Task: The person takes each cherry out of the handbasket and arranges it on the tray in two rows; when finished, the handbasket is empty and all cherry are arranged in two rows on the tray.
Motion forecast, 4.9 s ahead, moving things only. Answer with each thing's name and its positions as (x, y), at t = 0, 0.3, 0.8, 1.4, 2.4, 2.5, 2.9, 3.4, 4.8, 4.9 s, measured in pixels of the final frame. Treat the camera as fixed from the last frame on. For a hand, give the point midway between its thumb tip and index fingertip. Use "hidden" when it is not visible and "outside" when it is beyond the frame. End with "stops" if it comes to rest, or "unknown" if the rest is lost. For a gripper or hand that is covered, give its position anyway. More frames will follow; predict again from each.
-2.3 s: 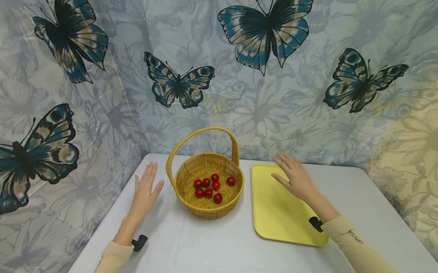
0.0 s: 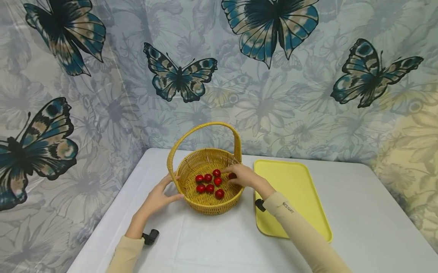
red cherry: (232, 176) (232, 176) (232, 177) (231, 179) (227, 176) (228, 174) (236, 170) (249, 167) (264, 176) (265, 176)
right hand: (230, 178) (231, 178) (234, 177) (233, 180) (230, 176) (232, 175) (239, 171) (254, 168) (270, 177) (270, 177)

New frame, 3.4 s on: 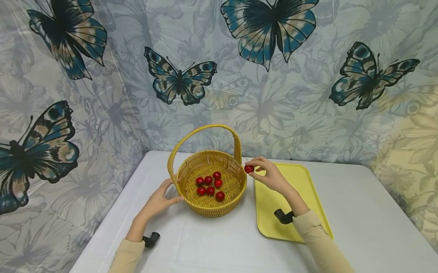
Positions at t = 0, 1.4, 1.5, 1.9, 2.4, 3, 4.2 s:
red cherry: (249, 168) (264, 178) stops
right hand: (254, 170) (270, 178) (270, 179) (270, 179) (270, 179) (268, 173) (233, 181)

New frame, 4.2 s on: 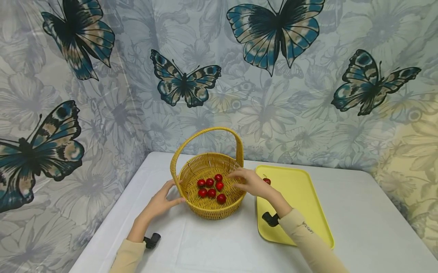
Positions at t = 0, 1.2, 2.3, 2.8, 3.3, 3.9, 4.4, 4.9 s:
red cherry: (221, 199) (221, 199) (220, 198) (219, 196) (224, 189) (233, 182) (243, 180) (256, 178)
right hand: (235, 183) (225, 200) (224, 200) (224, 198) (228, 192) (237, 185) (247, 182) (261, 180)

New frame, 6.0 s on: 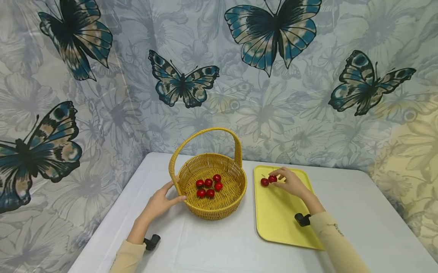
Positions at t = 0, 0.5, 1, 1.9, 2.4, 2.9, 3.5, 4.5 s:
right hand: (278, 180) (279, 181) (280, 182) (279, 179) (270, 175) (257, 174) (238, 180) (217, 193)

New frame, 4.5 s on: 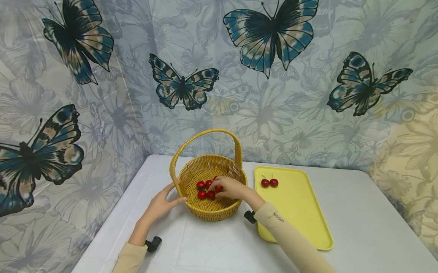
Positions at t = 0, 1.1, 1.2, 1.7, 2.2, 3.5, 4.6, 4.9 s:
red cherry: (211, 195) (210, 195) (210, 195) (211, 189) (217, 185) (247, 175) (274, 177) (281, 178)
right hand: (218, 194) (214, 197) (215, 197) (214, 192) (220, 187) (252, 176) (279, 178) (287, 179)

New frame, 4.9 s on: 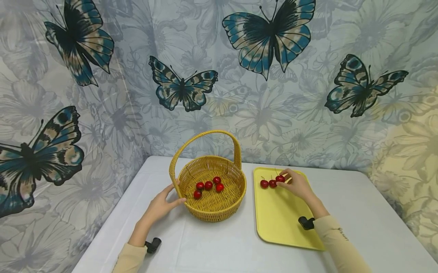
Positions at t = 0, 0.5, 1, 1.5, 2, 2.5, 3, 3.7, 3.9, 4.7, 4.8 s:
right hand: (285, 180) (289, 183) (288, 185) (289, 185) (285, 176) (271, 175) (252, 178) (225, 184) (219, 187) (204, 192) (204, 192)

